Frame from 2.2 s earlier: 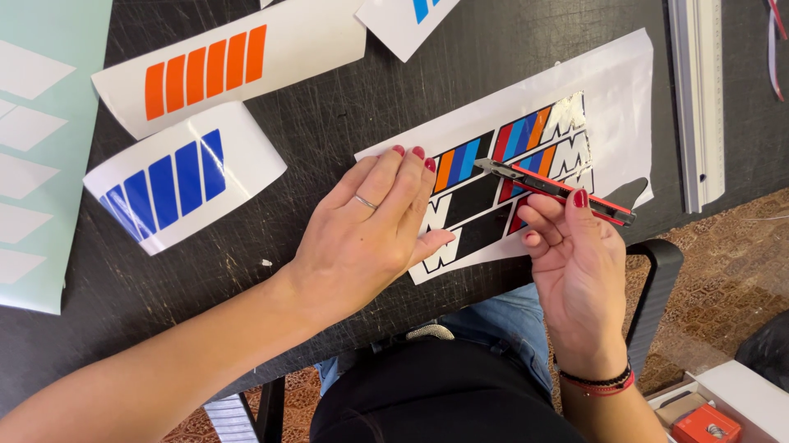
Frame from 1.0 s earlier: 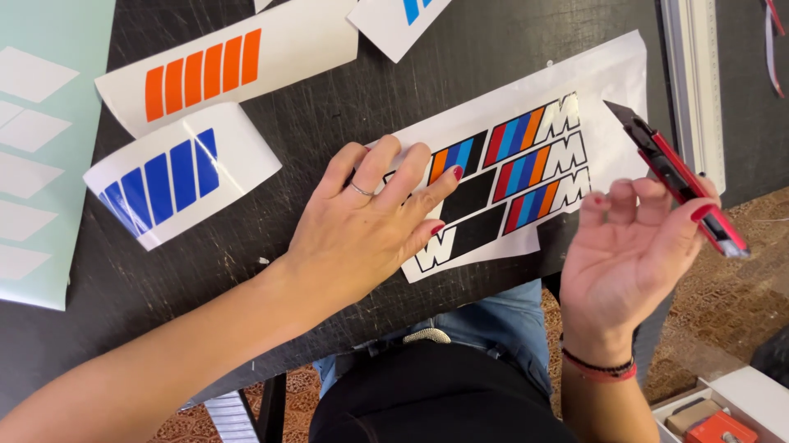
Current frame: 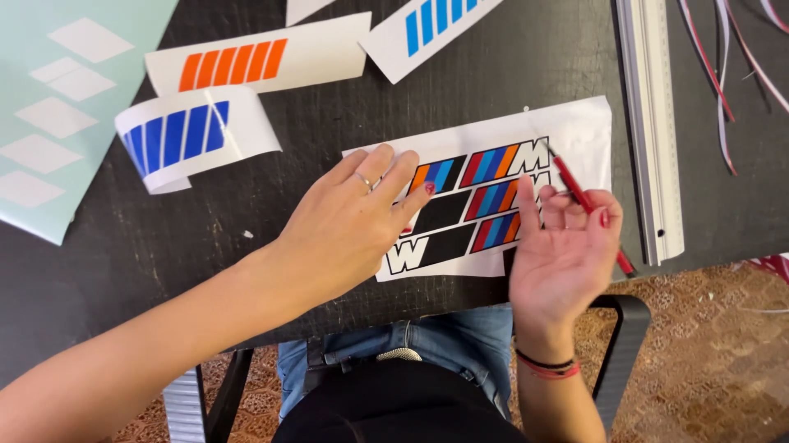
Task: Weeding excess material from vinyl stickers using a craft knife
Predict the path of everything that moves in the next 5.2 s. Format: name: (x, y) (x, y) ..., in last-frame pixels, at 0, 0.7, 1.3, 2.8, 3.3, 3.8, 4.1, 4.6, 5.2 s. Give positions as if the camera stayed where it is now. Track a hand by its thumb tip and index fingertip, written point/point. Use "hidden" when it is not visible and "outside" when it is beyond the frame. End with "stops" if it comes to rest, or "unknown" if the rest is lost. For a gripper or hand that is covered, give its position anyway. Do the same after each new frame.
red and black craft knife: (587, 206) (676, 187) (778, 167) outside outside outside outside outside outside
left hand: (384, 210)/(425, 184) (18, 104)/(50, 88) (105, 113)/(151, 119) (448, 14)/outside outside outside outside outside outside
right hand: (594, 212)/(588, 199) outside/(766, 202) outside/(744, 223) outside outside outside outside outside outside

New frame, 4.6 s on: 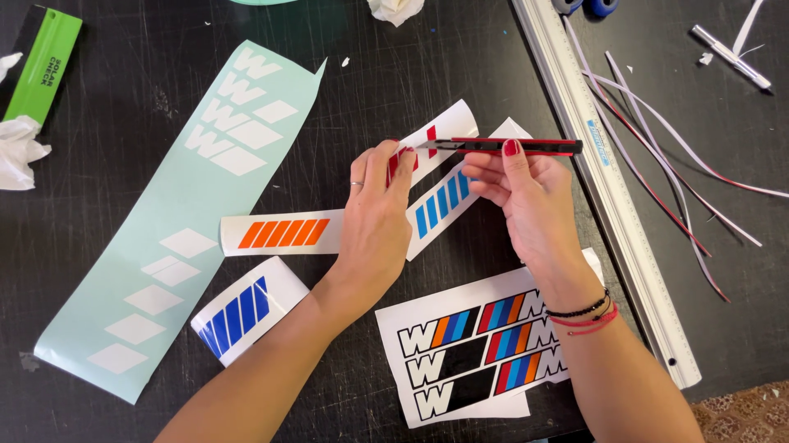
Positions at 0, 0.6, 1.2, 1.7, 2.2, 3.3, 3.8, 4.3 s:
red and black craft knife: (502, 145) (500, 150) (523, 144) (652, 357) (561, 356) stops
white backing strip with red stripes: (411, 158) (407, 158) (414, 155) (359, 221) stops
small red vinyl stripe: (413, 158) (412, 152) (489, 246) (562, 335) (489, 329) (480, 329) stops
left hand: (387, 188)/(408, 154) (390, 191)/(412, 156) (392, 189)/(397, 137) (483, 355)/(489, 349) (481, 397)/(455, 347) (486, 389)/(443, 362) (485, 390)/(443, 361) (479, 383)/(469, 344)
right hand: (512, 137)/(490, 152) (507, 142)/(484, 157) (524, 148)/(498, 151) (665, 370)/(638, 353) (577, 364)/(560, 364) (571, 362)/(555, 360) stops

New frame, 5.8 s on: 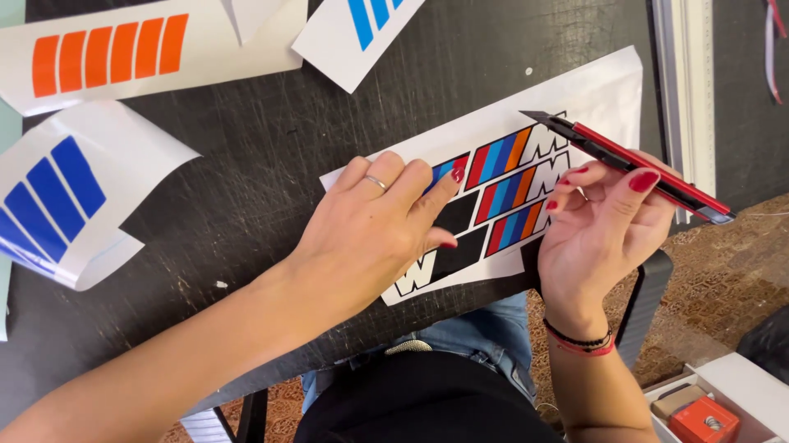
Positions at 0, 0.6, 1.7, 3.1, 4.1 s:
red and black craft knife: (629, 165) (629, 164) (615, 197) (480, 234) (783, 184)
left hand: (456, 241)/(446, 174) (454, 191)/(450, 150) (434, 216)/(430, 200) (434, 226)/(419, 137) (241, 211)/(263, 204)
right hand: (645, 175)/(620, 168) (646, 174)/(623, 163) (633, 206)/(572, 193) (475, 251)/(445, 218) outside/(784, 153)

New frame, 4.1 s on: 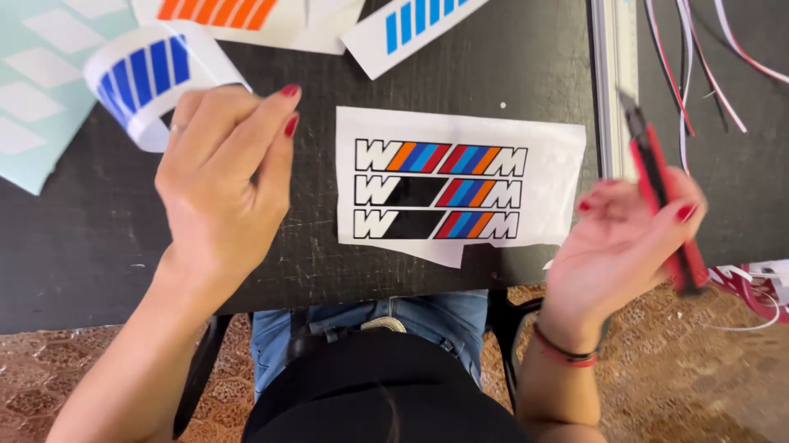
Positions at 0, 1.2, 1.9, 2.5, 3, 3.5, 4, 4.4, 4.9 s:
red and black craft knife: (660, 194) (402, 39) (401, 40) (397, 42) (403, 48) (401, 48) (400, 49) (405, 43) (573, 198)
white backing strip with orange stripes: (240, 17) (305, 48) (302, 44) (300, 43) (299, 41) (303, 39) (299, 32) (297, 32) (265, 86)
small orange vinyl stripe: (261, 12) (261, 12) (261, 12) (261, 12) (261, 12) (290, 27) (282, 20) (278, 21) (447, 167)
left hand: (278, 105)/(296, 103) (285, 54)/(283, 40) (296, 60)/(282, 27) (295, 60)/(278, 17) (295, 60)/(286, 31) (298, 67)/(285, 25) (292, 62)/(296, 44) (314, 73)/outside (389, 243)/(395, 192)
right hand: (687, 208)/(665, 178) (422, 28)/(376, 60) (416, 33)/(377, 53) (413, 37)/(374, 58) (418, 46)/(386, 61) (418, 46)/(384, 65) (414, 46)/(378, 65) (413, 42)/(368, 74) (605, 223)/(571, 201)

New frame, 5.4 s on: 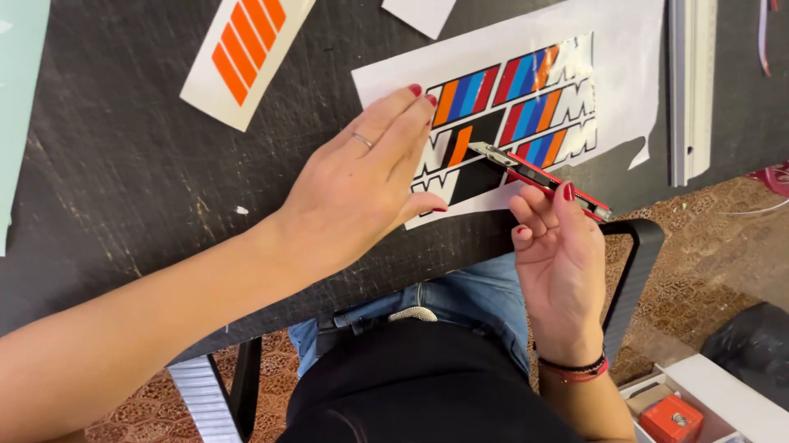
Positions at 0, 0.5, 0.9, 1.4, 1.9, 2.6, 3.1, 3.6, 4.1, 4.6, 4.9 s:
red and black craft knife: (542, 181) (535, 186) (536, 184) (537, 184) (537, 184) (536, 183) (536, 183) (537, 182) (541, 179) (616, 137) (590, 134)
left hand: (451, 212)/(422, 112) (443, 206)/(424, 111) (444, 206)/(428, 108) (447, 205)/(427, 111) (444, 205)/(426, 110) (444, 206)/(426, 108) (445, 207)/(427, 108) (445, 208)/(427, 107) (448, 186)/(431, 156) (442, 184)/(422, 157) (439, 202)/(454, 128)
right hand: (564, 189)/(545, 190) (557, 194)/(538, 192) (556, 193)/(535, 188) (558, 192)/(535, 187) (558, 193)/(534, 188) (558, 193)/(534, 185) (558, 193)/(534, 185) (559, 194)/(535, 185) (563, 192)/(540, 180) (645, 165)/(593, 161) (620, 152)/(603, 128)

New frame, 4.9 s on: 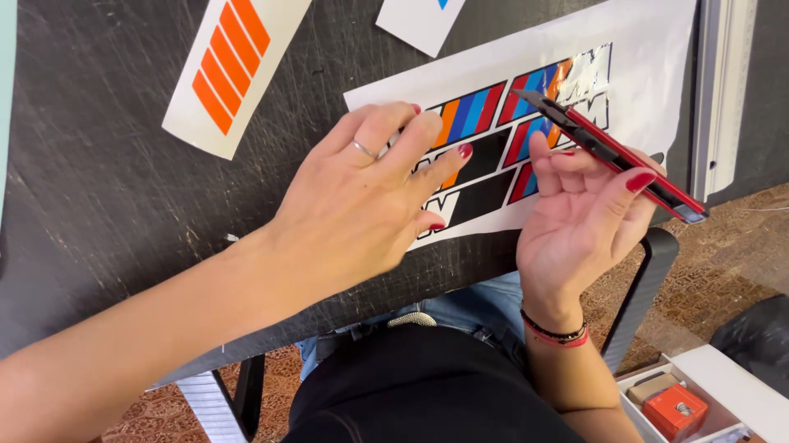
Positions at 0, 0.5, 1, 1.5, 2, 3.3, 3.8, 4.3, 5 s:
red and black craft knife: (610, 154) (476, 192) (505, 195) (574, 155) (551, 154) (597, 155) (592, 158) (571, 197) (572, 209)
left hand: (445, 221)/(462, 146) (438, 216)/(430, 78) (435, 215)/(426, 83) stops
right hand: (642, 178)/(625, 146) (423, 258)/(442, 222) (443, 260)/(444, 225) (525, 170)/(519, 150) (524, 167)/(507, 151) (565, 173)/(552, 138) (564, 183)/(541, 153) (552, 212)/(530, 192) (546, 231)/(528, 215)

